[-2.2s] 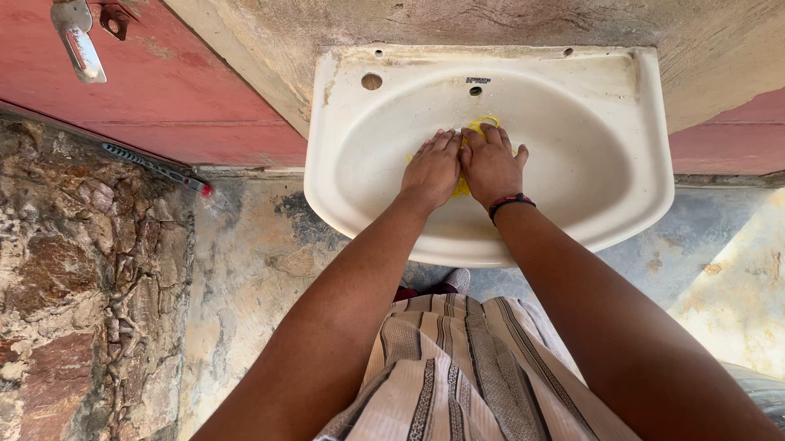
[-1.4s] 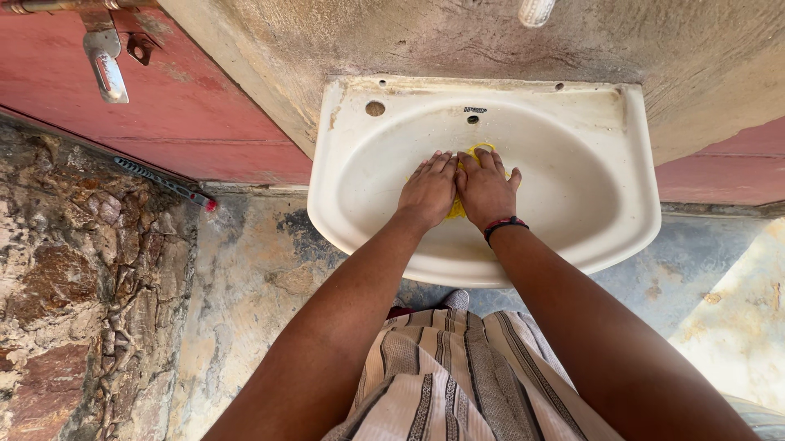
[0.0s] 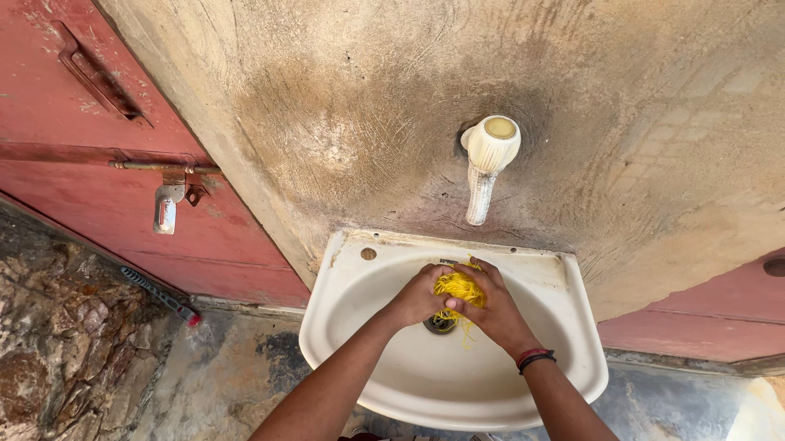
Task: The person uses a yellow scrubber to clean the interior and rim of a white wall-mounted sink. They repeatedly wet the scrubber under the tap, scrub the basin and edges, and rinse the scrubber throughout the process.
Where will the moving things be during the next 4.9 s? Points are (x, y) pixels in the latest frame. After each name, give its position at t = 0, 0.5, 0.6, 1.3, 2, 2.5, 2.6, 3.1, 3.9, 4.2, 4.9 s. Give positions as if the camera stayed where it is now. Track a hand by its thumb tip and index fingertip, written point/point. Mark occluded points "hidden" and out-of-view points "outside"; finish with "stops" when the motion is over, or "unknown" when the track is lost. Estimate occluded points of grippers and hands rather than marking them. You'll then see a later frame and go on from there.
yellow stringy scrubber: (459, 290) (388, 286) (376, 289) (417, 272) (471, 286) (452, 286) (449, 287) (443, 285) (421, 298) (415, 306) (406, 310)
left hand: (453, 298)/(450, 271) (425, 289)/(436, 275) (420, 286)/(429, 275) (447, 290)/(451, 253) (440, 295)/(440, 265) (427, 296)/(428, 265) (426, 297)/(427, 265) (424, 298)/(427, 265) (405, 303)/(408, 272) (400, 309)/(405, 277) (389, 315)/(398, 287)
right hand: (446, 305)/(456, 265) (442, 309)/(444, 274) (446, 310)/(445, 279) (465, 290)/(463, 268) (523, 176)/(543, 143) (467, 145)/(475, 123) (468, 148)/(476, 126) (470, 153)/(476, 129) (473, 164)/(477, 140) (477, 166)/(479, 134) (460, 133)/(469, 124)

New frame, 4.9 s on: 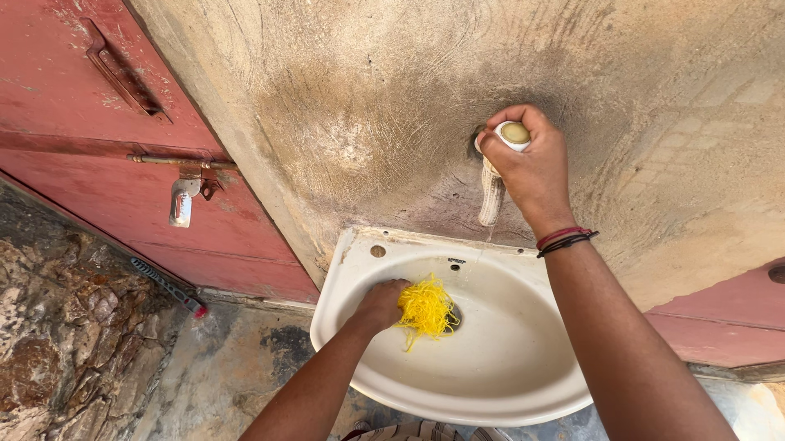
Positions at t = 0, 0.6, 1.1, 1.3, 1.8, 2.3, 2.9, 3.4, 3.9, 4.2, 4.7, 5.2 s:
yellow stringy scrubber: (424, 307) (426, 309) (426, 309) (419, 290) stops
left hand: (398, 311)/(407, 284) (400, 311)/(412, 285) (399, 312)/(412, 287) (413, 290)/(422, 274) (445, 233)/(467, 238) (454, 239)/(476, 243) (464, 244)/(465, 238) (450, 236)/(460, 234) (480, 242)/(488, 246) (467, 246)/(484, 244) stops
right hand: (481, 136)/(490, 127) (478, 136)/(483, 131) (484, 147)/(487, 136) (486, 138)/(485, 121) (476, 245)/(467, 241) (488, 254)/(474, 248) (592, 245)/(576, 242) (472, 252)/(461, 243) (590, 241)/(583, 236) (587, 160)/(590, 135) (516, 159)/(506, 121) (492, 152)/(516, 121)

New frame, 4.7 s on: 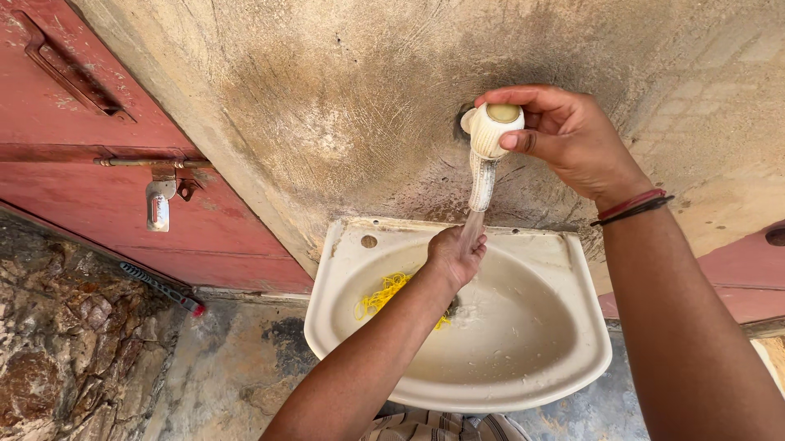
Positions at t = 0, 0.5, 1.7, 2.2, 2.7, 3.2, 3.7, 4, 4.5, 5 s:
yellow stringy scrubber: (389, 293) (389, 293) (389, 293) (413, 296) (384, 257) (358, 273) (235, 244) (231, 208) (321, 193) (337, 206)
left hand: (462, 228)/(477, 223) (458, 228)/(472, 226) (443, 276)/(437, 262) (429, 309)/(421, 279) (416, 279)/(424, 272) (400, 314)/(397, 297) (367, 281)/(376, 263) (345, 247)/(352, 226) (369, 239)/(379, 227) (356, 236)/(362, 228)
right hand: (504, 142)/(491, 100) (478, 136)/(502, 99) (457, 115)/(486, 93) (459, 277)/(467, 257) (431, 296)/(440, 262) (402, 319)/(405, 283) (379, 282)/(383, 251) (373, 248)/(364, 227) (394, 243)/(393, 227) (386, 235)/(385, 232)

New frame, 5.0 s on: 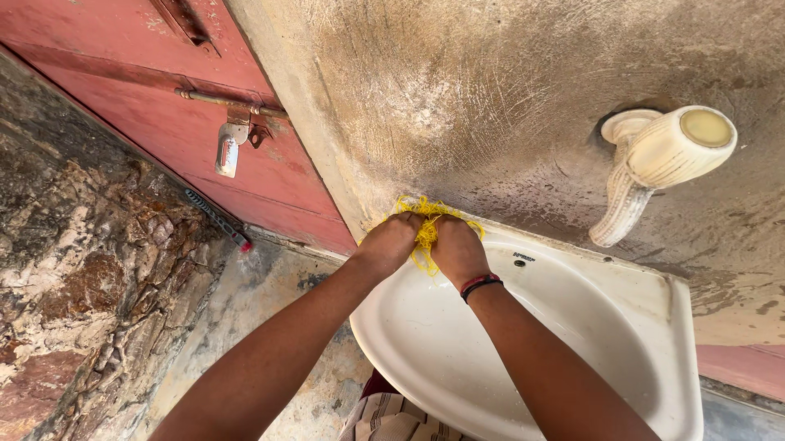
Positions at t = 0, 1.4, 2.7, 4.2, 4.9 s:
yellow stringy scrubber: (427, 233) (422, 226) (448, 234) (424, 228) (408, 250)
left hand: (407, 233)/(415, 225) (408, 247)/(416, 214) (419, 244)/(431, 234) (399, 230)/(410, 221) (386, 266)/(397, 248)
right hand: (440, 238)/(439, 234) (429, 241)/(433, 226) (457, 246)/(454, 232) (436, 238)/(436, 221) (422, 267)/(419, 252)

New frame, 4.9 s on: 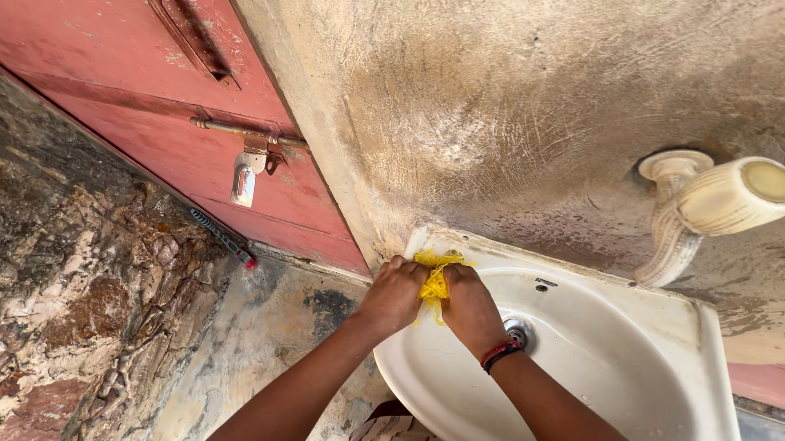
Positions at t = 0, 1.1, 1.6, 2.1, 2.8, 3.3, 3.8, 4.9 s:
yellow stringy scrubber: (434, 278) (466, 274) (447, 268) (448, 256) (448, 260) (438, 260) (483, 271) (482, 269)
left hand: (413, 296)/(424, 277) (461, 246)/(467, 268) (428, 281)/(441, 242) (429, 256)/(439, 250) (432, 258)/(443, 252) (423, 262)/(433, 255) (462, 280)/(475, 271) (468, 270)/(475, 263)
right hand: (451, 297)/(446, 281) (466, 284)/(487, 236) (454, 259)/(463, 244) (454, 271)/(458, 253) (457, 272)/(459, 256) (449, 269)/(450, 256) (494, 287)/(487, 276) (489, 281)/(490, 265)

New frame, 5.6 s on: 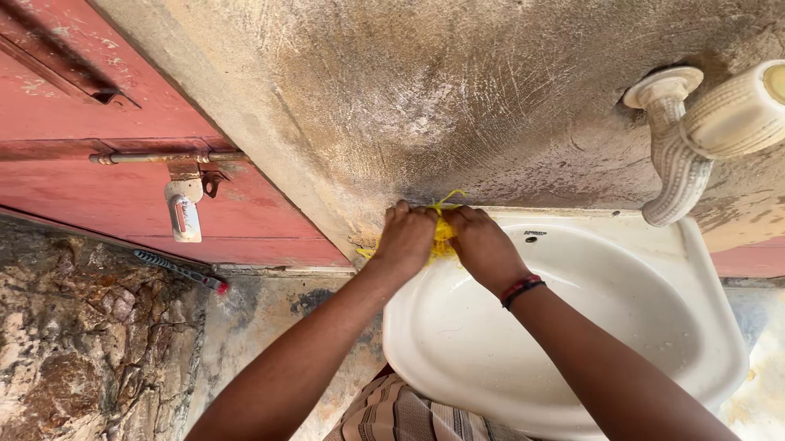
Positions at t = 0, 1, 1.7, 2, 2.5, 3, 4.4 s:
yellow stringy scrubber: (442, 233) (424, 234) (430, 257) (446, 237) (516, 231) (466, 236) (635, 261)
left hand: (418, 233)/(425, 222) (405, 239)/(415, 230) (412, 269)/(420, 263) (431, 238)/(439, 233) (500, 236)/(502, 229) (449, 246)/(457, 232) (616, 271)/(620, 258)
right hand: (454, 243)/(446, 218) (437, 242)/(434, 229) (447, 274)/(439, 260) (461, 241)/(454, 233) (525, 242)/(518, 226) (480, 246)/(471, 226) (648, 282)/(641, 253)

